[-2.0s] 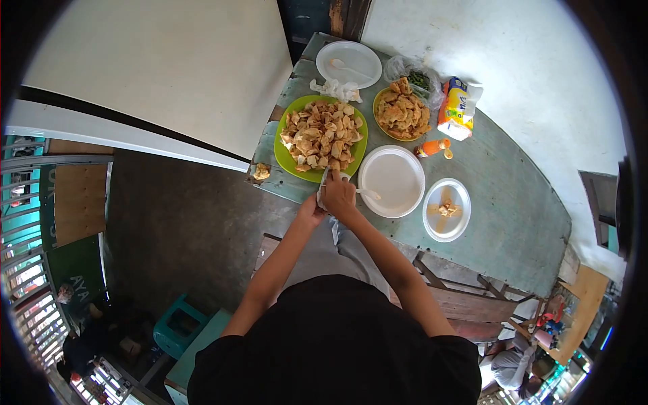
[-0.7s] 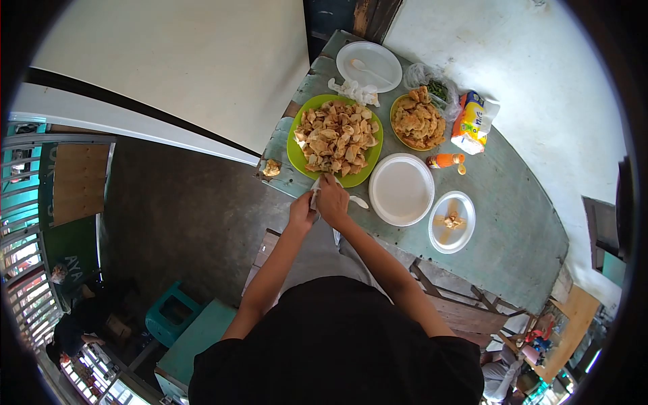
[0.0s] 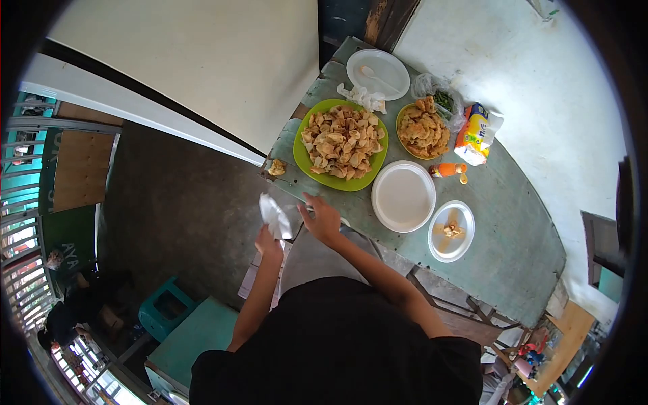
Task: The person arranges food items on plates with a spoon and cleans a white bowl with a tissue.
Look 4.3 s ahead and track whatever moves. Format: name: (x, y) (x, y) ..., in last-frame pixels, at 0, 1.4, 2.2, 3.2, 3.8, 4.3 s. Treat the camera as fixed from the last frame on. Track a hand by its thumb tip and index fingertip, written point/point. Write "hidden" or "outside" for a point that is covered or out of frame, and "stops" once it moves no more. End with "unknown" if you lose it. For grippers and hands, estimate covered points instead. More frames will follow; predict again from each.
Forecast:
white plastic spoon: (336, 218) (358, 205) (328, 197) (332, 183) (351, 216) (368, 225)
white tissue: (274, 216) (321, 200) (290, 198) (294, 186) (320, 225) (332, 215)
small piece of fried food: hidden (309, 152) (287, 154) (273, 162) hidden hidden
left hand: (265, 223)/(268, 218) (315, 166)/(310, 164) (286, 150)/(277, 149) (271, 159)/(266, 157) (304, 158)/(298, 156) (286, 157)/(285, 152)
right hand: (303, 207)/(304, 196) (328, 191)/(336, 181) (295, 193)/(296, 183) (297, 174)/(298, 160) (315, 208)/(317, 205) (341, 205)/(342, 199)

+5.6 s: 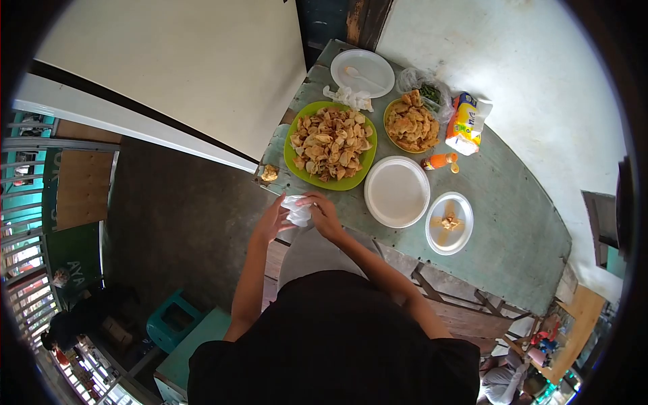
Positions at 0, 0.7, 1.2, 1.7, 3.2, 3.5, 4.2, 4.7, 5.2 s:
white plastic spoon: hidden (342, 214) (377, 192) (406, 210) hidden (446, 275) (470, 273) (489, 280) (512, 290)
white tissue: (297, 210) (297, 208) (256, 165) (303, 83) (383, 177) (394, 180) (443, 223) (465, 233) (498, 242)
white plate with tape cross and food: (449, 223) (449, 223) (449, 223) (449, 223) (449, 223) (449, 223) (473, 228) (501, 237) (526, 252)
left hand: (283, 195)/(294, 199) (293, 204)/(300, 198) (260, 156)/(268, 158) (304, 81)/(305, 78) (378, 179)/(379, 171) (399, 178)/(388, 177) (444, 221)/(436, 221) (467, 230)/(460, 230) (500, 241)/(496, 240)
right hand: (311, 209)/(301, 204) (310, 227)/(302, 213) (380, 192)/(373, 189) (414, 205)/(403, 204) (469, 246)/(463, 249) (453, 248)/(450, 249) (476, 251)/(477, 251) (498, 259)/(499, 261) (520, 272)/(520, 274)

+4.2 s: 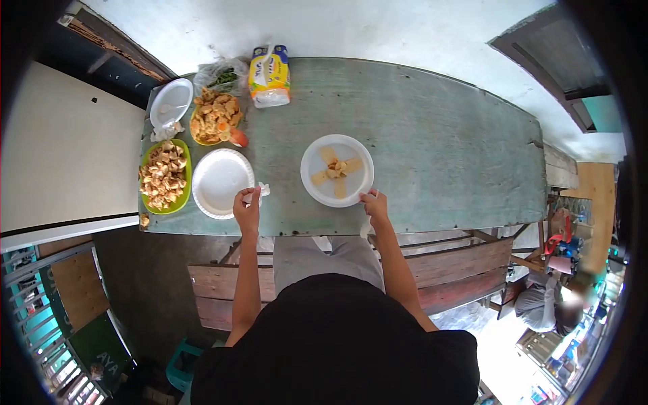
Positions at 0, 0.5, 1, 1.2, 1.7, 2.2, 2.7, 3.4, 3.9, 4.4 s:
white plastic spoon: (367, 223) (404, 218) (457, 215) (483, 212) (503, 186) (508, 164) (508, 156) (510, 163) (512, 178) (463, 187)
white tissue: (262, 190) (300, 185) (373, 170) (400, 177) (408, 180) (440, 189) (459, 187) (465, 180) (464, 182) (385, 181)
white plate with tape cross and food: (337, 170) (388, 161) (449, 160) (473, 162) (495, 140) (501, 124) stops
left hand: (258, 188)/(254, 192) (295, 182)/(290, 187) (370, 168)/(366, 169) (397, 176)/(392, 175) (406, 177)/(400, 178) (439, 187)/(433, 188) (458, 185)/(453, 186) (465, 180)/(459, 179) (465, 182)/(456, 177) (380, 182)/(374, 174)
right hand: (360, 193)/(363, 192) (404, 188)/(407, 190) (458, 188)/(459, 190) (482, 187)/(483, 188) (502, 162)/(504, 165) (507, 143)/(509, 144) (507, 136)/(509, 138) (509, 138)/(509, 141) (528, 165)/(518, 161) (488, 169)/(474, 166)

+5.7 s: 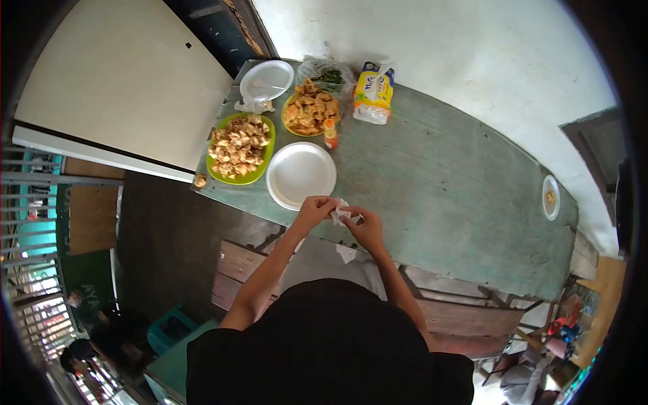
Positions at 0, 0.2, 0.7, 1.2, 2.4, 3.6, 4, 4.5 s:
white plastic spoon: (391, 236) (363, 232) hidden hidden (354, 211) hidden hidden hidden
white tissue: (340, 212) (325, 209) (353, 220) (335, 214) (334, 208) stops
left hand: (337, 202)/(338, 202) (298, 187)/(302, 188) (273, 184)/(264, 183) (271, 182)/(265, 178) (271, 177)/(266, 175) (271, 176)/(266, 176) (271, 175)/(266, 175) (265, 164)/(268, 159)
right hand: (344, 220)/(345, 210) (328, 212)/(329, 206) (353, 204)/(360, 209) (334, 193)/(343, 201) (330, 183)/(338, 185) (334, 185)/(341, 187) (332, 183)/(337, 179) (339, 172)/(341, 178)

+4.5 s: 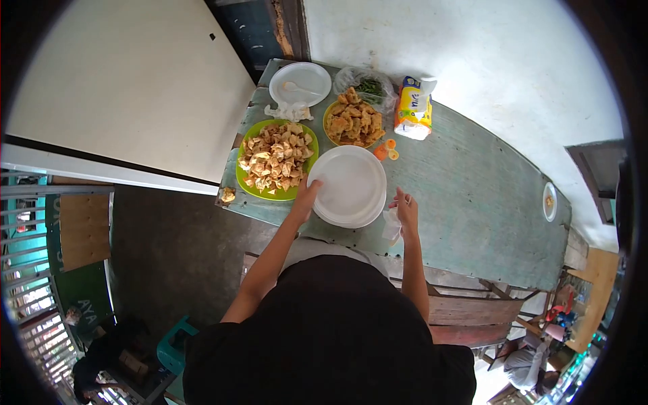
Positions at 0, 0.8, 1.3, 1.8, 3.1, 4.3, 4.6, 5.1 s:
white plastic spoon: hidden (405, 223) (403, 201) (374, 198) (410, 208) (421, 225) (429, 231) (458, 219)
white tissue: (392, 225) (375, 204) (376, 179) (339, 206) (365, 213) (424, 221) (431, 227) (458, 216)
empty white disposable plate: (347, 185) (358, 195) (370, 210) (368, 204) (360, 197) (387, 207) (403, 217) (391, 200)
left hand: (320, 181)/(319, 174) (323, 179)/(338, 180) (340, 188)/(350, 185) (332, 181)/(344, 180) (321, 179)/(334, 177) (366, 188)/(369, 183) (389, 207)/(386, 196) (365, 207)/(360, 186)
right hand: (394, 191)/(394, 196) (372, 210)/(375, 197) (372, 183)/(376, 177) (347, 219)/(335, 207) (370, 222)/(357, 209) (433, 223)/(435, 218) (439, 227)/(443, 222) (467, 217)/(468, 211)

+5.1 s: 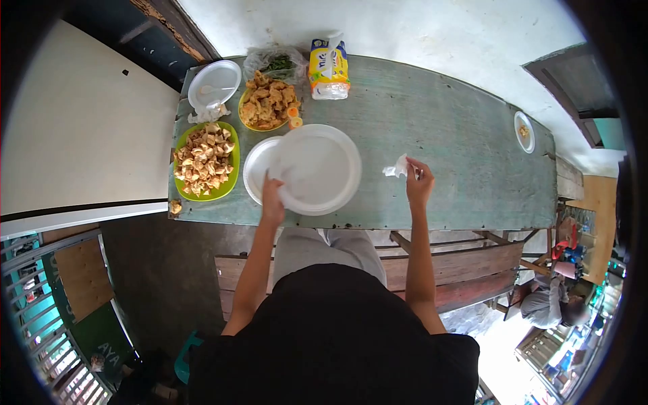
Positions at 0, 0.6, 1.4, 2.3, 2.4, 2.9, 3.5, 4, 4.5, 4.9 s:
white plastic spoon: (399, 170) (405, 178) (384, 139) (380, 112) (384, 119) (382, 160) (368, 144) (385, 156) (396, 149) (381, 121)
white tissue: (398, 167) (385, 154) (356, 127) (338, 126) (344, 124) (368, 143) (365, 143) (363, 142) (370, 125) (357, 99)
empty white disposable plate: (315, 169) (342, 177) (340, 158) (346, 163) (348, 165) (321, 154) (320, 150) (311, 149) (313, 150) (328, 156)
left hand: (282, 183)/(277, 164) (312, 157)/(302, 149) (375, 156)/(375, 139) (360, 171)/(358, 150) (357, 176)/(354, 154) (334, 150)/(356, 137) (345, 134)/(376, 138) (320, 134)/(338, 123) (332, 140)/(358, 132) (327, 145)/(357, 142)
right hand: (410, 166)/(410, 158) (391, 164)/(381, 162) (354, 145)/(348, 116) (344, 141)/(325, 104) (351, 136)/(337, 98) (362, 164)/(358, 135) (340, 168)/(325, 138) (355, 169)/(348, 141) (372, 142)/(376, 113) (365, 116)/(365, 80)

